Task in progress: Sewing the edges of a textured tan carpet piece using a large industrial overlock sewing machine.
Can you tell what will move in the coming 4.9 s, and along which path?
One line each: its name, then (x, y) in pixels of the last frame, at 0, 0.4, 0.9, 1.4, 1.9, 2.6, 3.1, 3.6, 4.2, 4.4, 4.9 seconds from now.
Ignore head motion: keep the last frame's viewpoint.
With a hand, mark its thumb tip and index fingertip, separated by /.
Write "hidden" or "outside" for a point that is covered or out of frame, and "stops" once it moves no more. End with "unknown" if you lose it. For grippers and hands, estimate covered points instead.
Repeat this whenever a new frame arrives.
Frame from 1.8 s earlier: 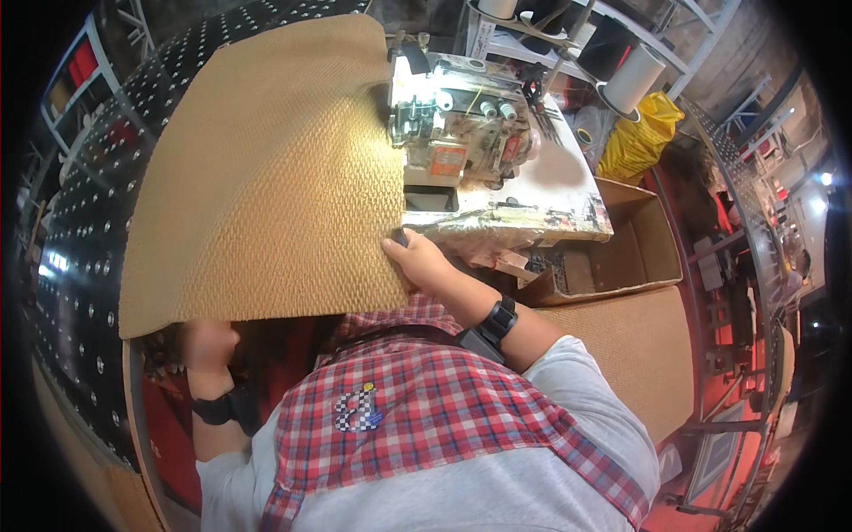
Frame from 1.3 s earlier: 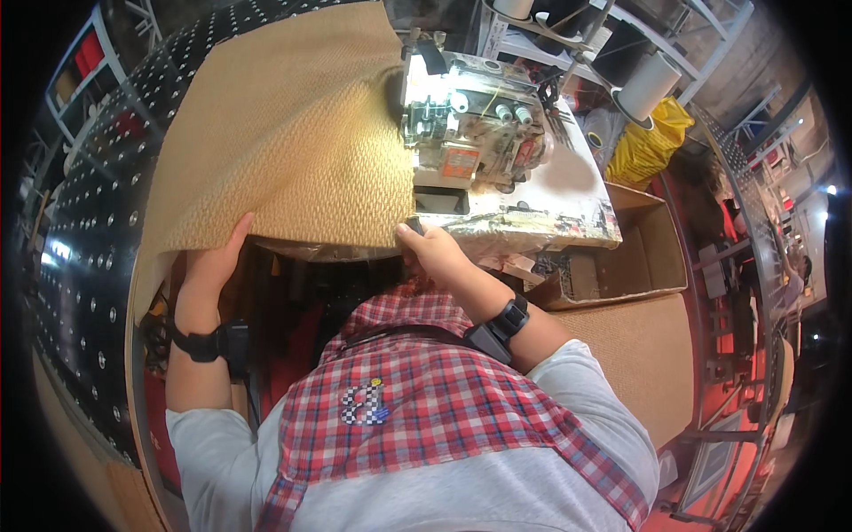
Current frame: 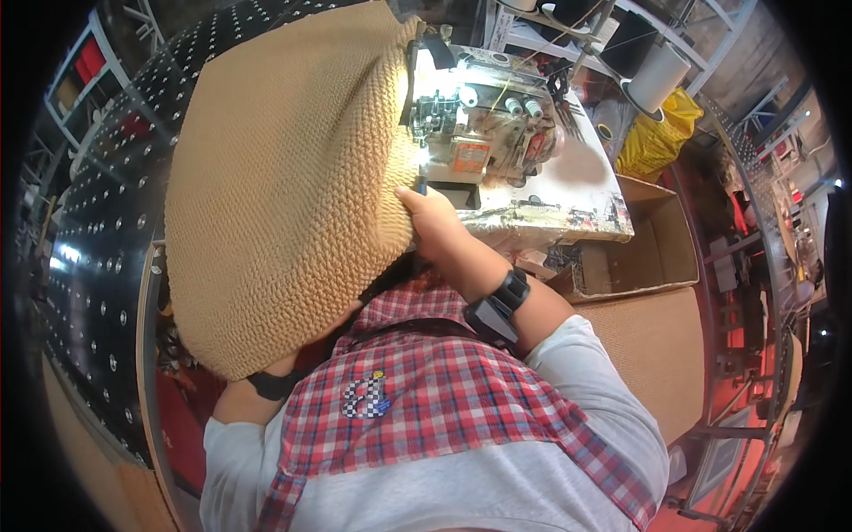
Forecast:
tan woven carpet piece: (286, 186) (288, 177) (282, 174) (262, 204) (268, 183) (268, 134) (265, 94) (249, 179) (278, 191) (283, 179) (259, 198)
blue and black thread snips: (422, 186) (432, 189) (425, 186) (420, 211) (422, 224) (429, 209) (431, 218) (405, 185) (431, 192) stops
left hand: (346, 303)/(331, 260) (140, 231)/(164, 217) (170, 208)/(181, 204) (193, 342)/(197, 322) (210, 303)/(210, 260) (252, 193)/(242, 174) (276, 136)/(261, 118) (331, 251)/(319, 219) (130, 252)/(141, 247) (147, 207)/(132, 208) (140, 337)/(147, 317)
right hand: (399, 187)/(390, 187) (414, 188)/(406, 191) (405, 185)/(398, 189) (402, 211)/(399, 212) (404, 226)/(406, 228) (413, 207)/(416, 224) (417, 217)/(420, 233) (392, 186)/(382, 195) (409, 192)/(402, 198) stops

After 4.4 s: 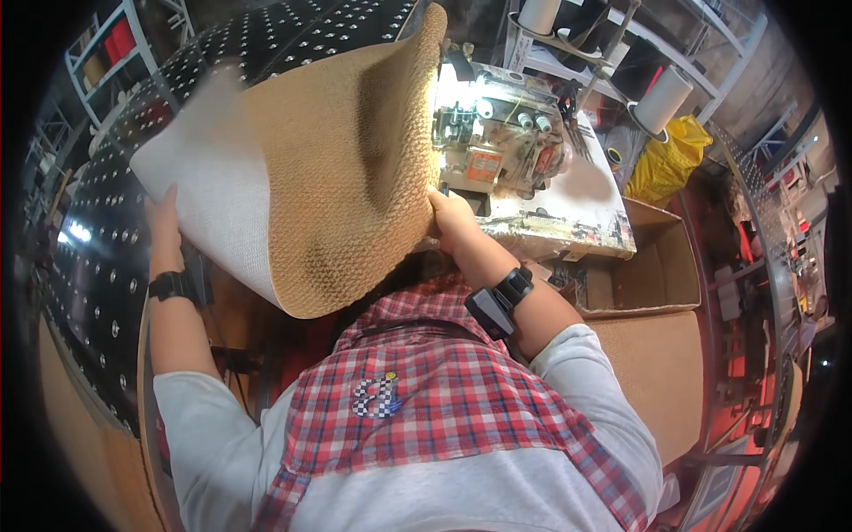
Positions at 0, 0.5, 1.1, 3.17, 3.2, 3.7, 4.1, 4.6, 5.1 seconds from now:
tan woven carpet piece: (306, 173) (284, 186) (289, 178) (317, 138) (316, 134) (331, 100) (343, 78) (326, 83) (327, 72)
blue and black thread snips: (443, 190) (439, 194) (436, 201) (440, 219) (441, 219) (482, 213) (504, 220) (469, 217) (422, 143)
left hand: (172, 186)/(156, 186) (150, 304)/(160, 288) (187, 331)/(184, 314) (223, 201)/(223, 189) (224, 195)/(224, 184) (248, 140)/(252, 132) (273, 107)/(278, 103) (271, 98)/(257, 82) (402, 113)/(410, 104)
right hand: (426, 188)/(418, 194) (425, 191)/(415, 196) (415, 202)/(413, 204) (425, 219)/(422, 225) (426, 219)/(424, 226) (468, 210)/(463, 219) (491, 215)/(484, 225) (465, 194)/(464, 198) (431, 121)/(413, 144)

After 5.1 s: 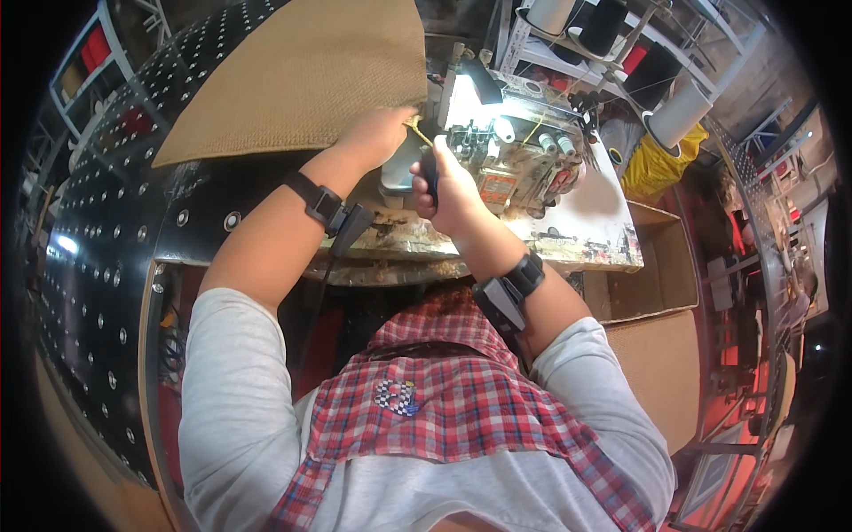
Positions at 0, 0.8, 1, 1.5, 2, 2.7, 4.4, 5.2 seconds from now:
tan woven carpet piece: (313, 80) (313, 85) (314, 84) (281, 71) (208, 253) (291, 292) (634, 389) (651, 394)
blue and black thread snips: (429, 166) (413, 152) (410, 147) (425, 169) (387, 95) (354, 62) (638, 440) (617, 353)
left hand: (403, 127)/(410, 115) (402, 132)/(406, 122) (403, 133)/(407, 132) (312, 80)/(326, 80) (250, 382)/(286, 343) (99, 339)/(113, 201) (550, 320)/(560, 305) (81, 397)/(71, 393)
right hand: (438, 140)/(419, 167) (420, 140)/(412, 153) (421, 130)/(404, 151) (409, 178)/(429, 170) (357, 98)/(375, 104) (377, 60)/(376, 62) (634, 438)/(641, 436) (611, 353)/(613, 346)

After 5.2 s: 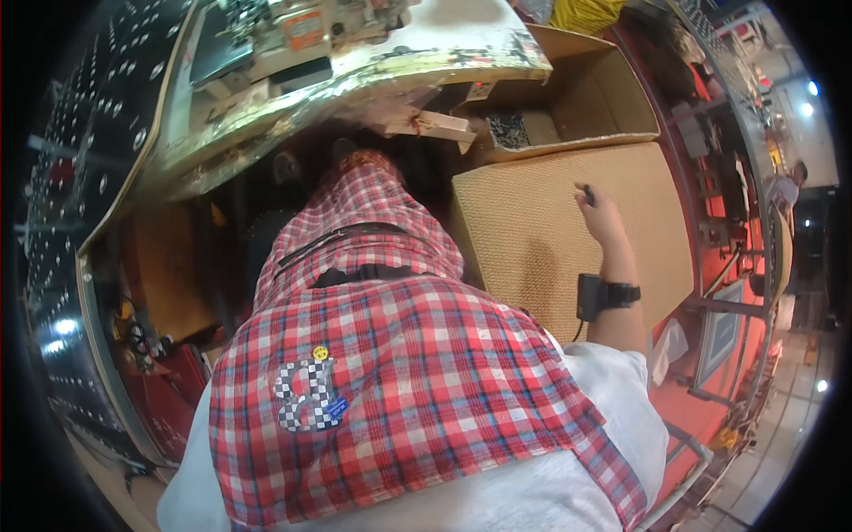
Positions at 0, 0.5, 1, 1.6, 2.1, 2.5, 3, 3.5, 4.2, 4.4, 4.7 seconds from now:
tan woven carpet piece: (106, 485) (106, 485) hidden (133, 281) (114, 265) (69, 353) (99, 218) (114, 170) (69, 95) hidden hidden
blue and black thread snips: (588, 196) (479, 155) (292, 101) (293, 95) (310, 79) (313, 99) (316, 126) (316, 128) (321, 118) (322, 118) (314, 109)
right hand: (581, 196)/(581, 187) (471, 161)/(465, 153) (265, 128)/(265, 112) (265, 104)/(259, 107) (286, 87)/(282, 93) (297, 114)/(297, 114) (290, 139)/(295, 141) (290, 137)/(292, 147) (298, 120)/(306, 142) (299, 120)/(311, 142) (291, 112)/(298, 132)

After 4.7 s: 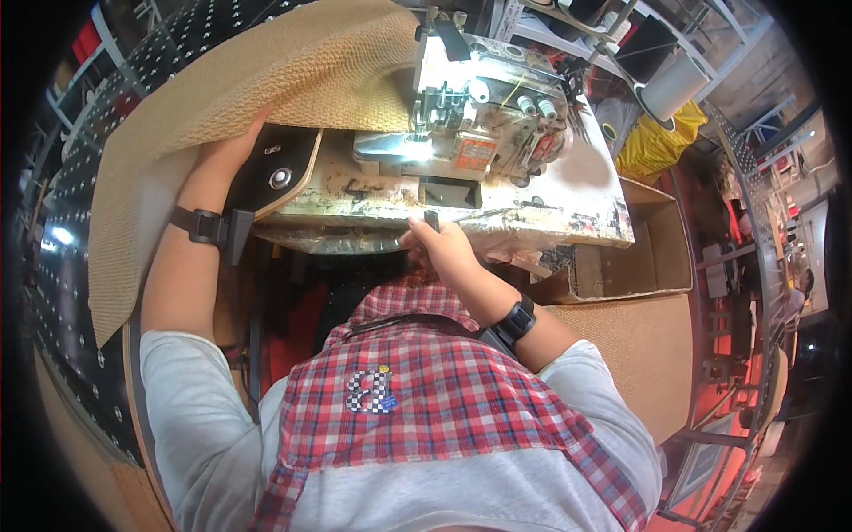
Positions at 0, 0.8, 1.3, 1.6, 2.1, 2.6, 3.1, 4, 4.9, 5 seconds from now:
tan woven carpet piece: (253, 82) (247, 216) (261, 174) (252, 206) (250, 217) (254, 201) (256, 186) (284, 170) (289, 96) (291, 85)
blue and black thread snips: (431, 221) (433, 205) (430, 177) (429, 178) (428, 189) (425, 191) (421, 224) (424, 238) (439, 224) (440, 223)
left hand: (268, 107)/(251, 89) (158, 344)/(160, 310) (121, 245)/(124, 243) (122, 354)/(131, 326) (156, 397)/(157, 365) (197, 386)/(189, 351) (191, 366)/(197, 301) (146, 297)/(173, 252) (250, 160)/(238, 137) (253, 146)/(244, 124)
right hand: (415, 217)/(412, 232) (412, 207)/(404, 210) (410, 169)/(400, 178) (411, 173)/(398, 182) (412, 185)/(398, 193) (403, 194)/(399, 200) (395, 239)/(404, 240) (405, 242)/(403, 245) (425, 220)/(422, 237) (426, 222)/(423, 240)

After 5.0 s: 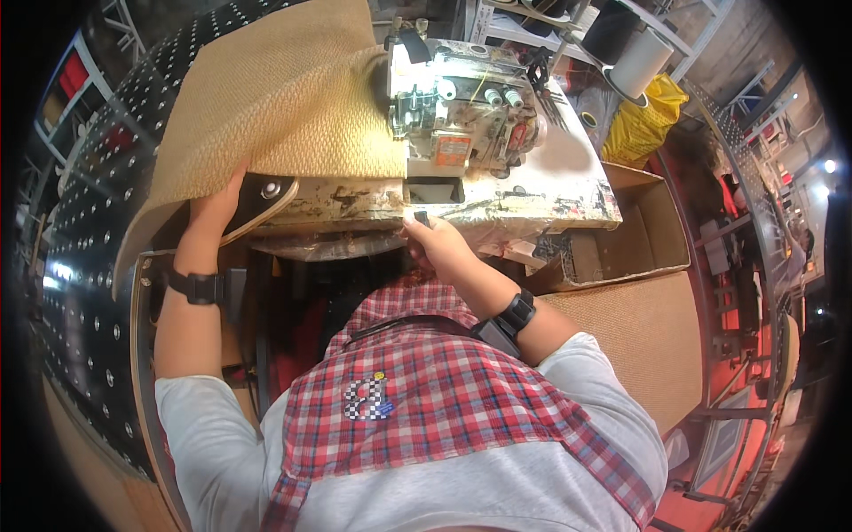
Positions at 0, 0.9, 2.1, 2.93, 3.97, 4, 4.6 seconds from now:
tan woven carpet piece: (273, 104) (269, 178) (241, 214) (256, 189) (243, 102) (244, 98) (233, 227)
blue and black thread snips: (422, 218) (405, 194) (403, 207) (400, 223) (412, 216) (413, 216) (393, 185)
left hand: (243, 163)/(233, 144) (322, 309)/(310, 270) (178, 358)/(180, 341) (218, 294)/(211, 261) (252, 143)/(236, 126) (253, 140)/(236, 123) (350, 311)/(346, 274)
right hand: (408, 219)/(408, 236) (376, 194)/(368, 191) (383, 206)/(380, 210) (384, 227)/(389, 229) (398, 218)/(399, 234) (398, 218)/(399, 234) (372, 185)/(365, 189)

